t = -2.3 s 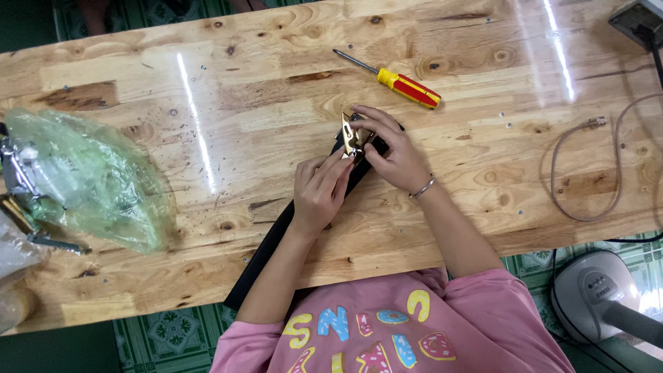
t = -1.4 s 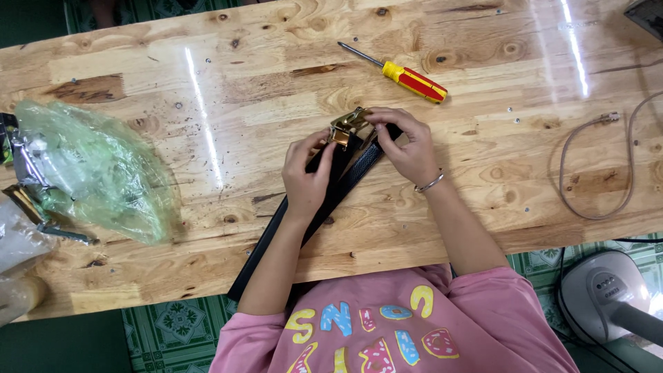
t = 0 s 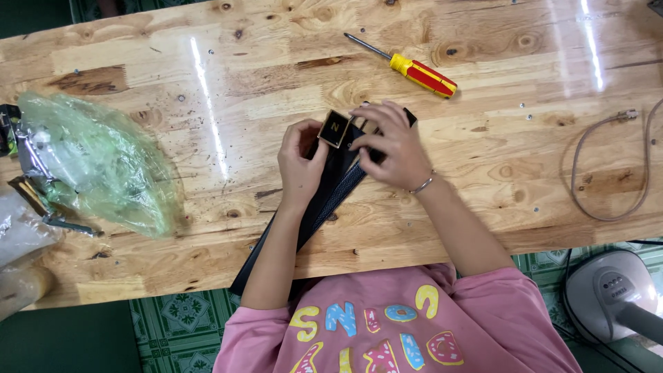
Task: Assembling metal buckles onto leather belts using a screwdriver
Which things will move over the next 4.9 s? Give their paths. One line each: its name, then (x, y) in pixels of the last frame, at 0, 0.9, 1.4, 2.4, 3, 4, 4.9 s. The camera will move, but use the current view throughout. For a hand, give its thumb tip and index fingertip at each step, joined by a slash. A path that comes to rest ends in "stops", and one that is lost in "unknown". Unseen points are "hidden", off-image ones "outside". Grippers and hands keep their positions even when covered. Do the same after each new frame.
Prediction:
red and yellow screwdriver: (404, 65) (407, 64) (461, 41) (404, 142) (401, 140) (396, 152) (348, 132)
black belt with gold buckle: (284, 207) (279, 189) stops
left hand: (325, 135)/(320, 124) (322, 127)/(317, 113) (359, 152)/(339, 137) (357, 146)/(335, 138) (357, 147)/(335, 139) stops
right hand: (357, 149)/(354, 150) (422, 91)/(446, 64) (475, 65)/(492, 55) (423, 148)/(437, 125) (423, 145)/(432, 121) (399, 158)/(425, 139) (332, 131)/(335, 91)

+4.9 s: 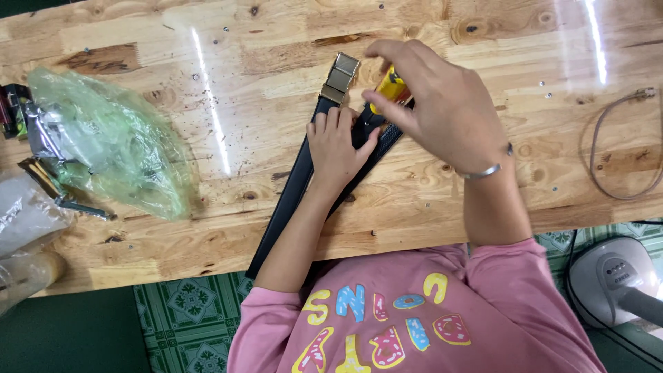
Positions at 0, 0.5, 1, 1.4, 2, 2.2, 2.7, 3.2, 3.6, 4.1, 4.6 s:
red and yellow screwdriver: (387, 93) (388, 82) (394, 80) (390, 85) (408, 74) (410, 66) (385, 92) (356, 74) (378, 79) (384, 70) (390, 81)
left hand: (379, 129)/(353, 119) (377, 124)/(354, 115) (378, 125)/(354, 118) (374, 125)/(352, 119) (379, 127)/(357, 117) (379, 126)/(355, 118) (370, 136)/(349, 115) (377, 126)/(350, 115) (373, 130)/(350, 115) (378, 126)/(352, 113) (376, 128)/(349, 105)
right hand: (366, 96)/(371, 54) (385, 90)/(380, 45) (384, 87)/(385, 55) (382, 90)/(365, 53) (411, 78)/(400, 22) (400, 53)/(400, 32) (378, 119)/(359, 89) (343, 94)/(331, 55) (356, 95)/(352, 80) (359, 83)/(354, 55) (367, 94)/(357, 63)

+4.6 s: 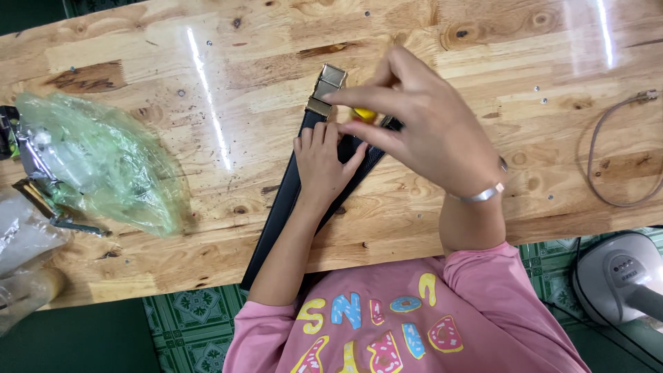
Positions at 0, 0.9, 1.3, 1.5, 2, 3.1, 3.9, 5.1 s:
red and yellow screwdriver: (364, 113) (360, 114) (364, 117) (360, 112) (368, 112) (358, 118) (373, 128) (373, 115)
left hand: (365, 142)/(336, 119) (353, 143)/(344, 133) (353, 141)/(345, 133) (363, 151)/(349, 133) (362, 148)/(348, 135) (357, 147)/(346, 135) (331, 134)/(327, 120) (317, 125)/(312, 101)
right hand: (341, 126)/(328, 96) (335, 127)/(336, 93) (340, 131)/(335, 100) (353, 120)/(339, 102) (339, 126)/(342, 105) (331, 130)/(334, 110) (357, 136)/(337, 113) (364, 116)/(357, 80)

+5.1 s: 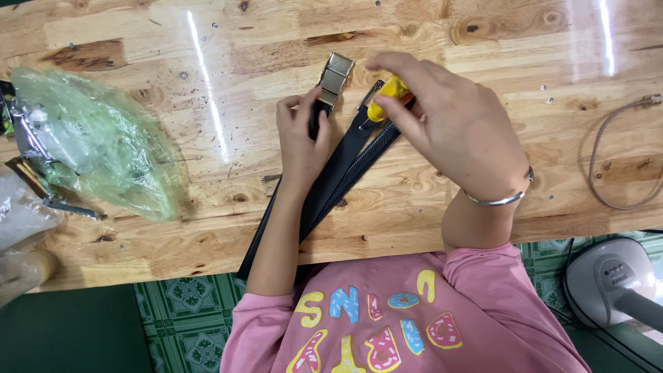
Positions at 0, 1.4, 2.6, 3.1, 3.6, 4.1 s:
red and yellow screwdriver: (385, 100) (382, 107) (374, 111) (369, 113) (369, 114) (376, 107)
left hand: (322, 114)/(318, 89) (326, 116)/(327, 80) (326, 119)/(343, 91) (332, 112)/(326, 85) (331, 112)/(326, 84) (322, 122)/(336, 89)
right hand: (376, 101)/(371, 64) (389, 121)/(368, 73) (372, 125)/(363, 92) (371, 126)/(356, 93) (365, 124)/(352, 98) (376, 117)/(357, 76)

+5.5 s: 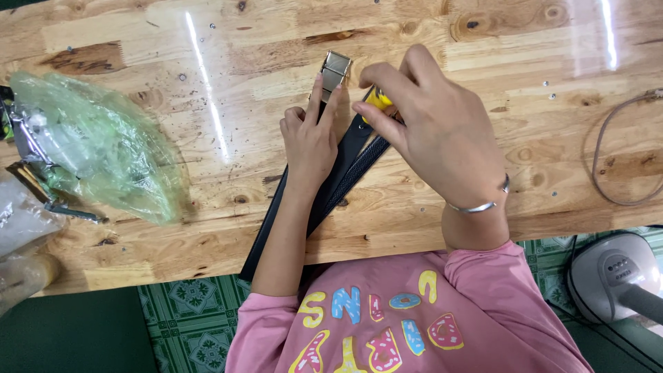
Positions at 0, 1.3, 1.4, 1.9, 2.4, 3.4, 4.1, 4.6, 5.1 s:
red and yellow screwdriver: (377, 102) (381, 104) (383, 103) (383, 104) (375, 108) (377, 99) (392, 106) (387, 108) (384, 104)
left hand: (321, 125)/(339, 88) (329, 120)/(345, 96) (331, 117)/(336, 86) (327, 122)/(328, 84) (329, 122)/(339, 88) (366, 142)/(345, 122) (366, 131)/(345, 125) stops
right hand: (356, 109)/(369, 85) (361, 113)/(386, 81) (363, 116)/(388, 81) (382, 115)/(381, 77) (364, 123)/(361, 76) (362, 102)/(364, 63) (365, 119)/(350, 91) (375, 109)/(383, 83) (358, 103)/(379, 82)

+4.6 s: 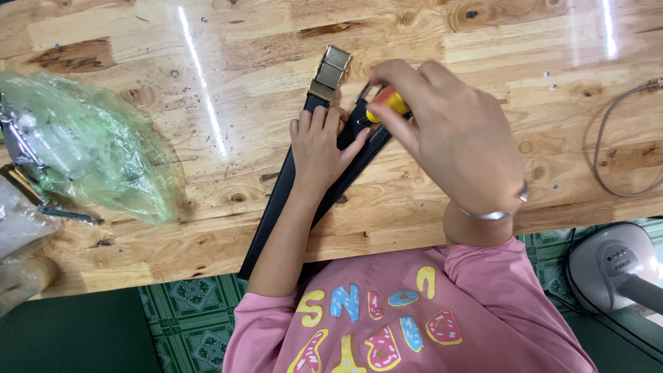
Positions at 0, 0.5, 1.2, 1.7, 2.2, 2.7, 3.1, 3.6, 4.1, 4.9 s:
red and yellow screwdriver: (384, 105) (381, 101) (384, 99) (377, 102) (373, 103) (370, 105) (378, 95) (389, 100) (389, 94) (395, 100)
left hand: (368, 127)/(341, 122) (367, 128)/(340, 123) (360, 129)/(350, 120) (368, 131)/(342, 119) (369, 130)/(341, 121) (364, 133)/(341, 120) (367, 131)/(340, 122) (367, 131)/(342, 122) (368, 130)/(344, 121) (343, 221)/(333, 206)
right hand: (372, 106)/(379, 78) (354, 99)/(376, 77) (372, 109)/(372, 67) (381, 117)/(362, 67) (382, 113)/(356, 62) (356, 121)/(355, 78) (371, 111)/(362, 47) (367, 97)/(384, 57) (370, 98)/(390, 62) (380, 101)/(369, 60)

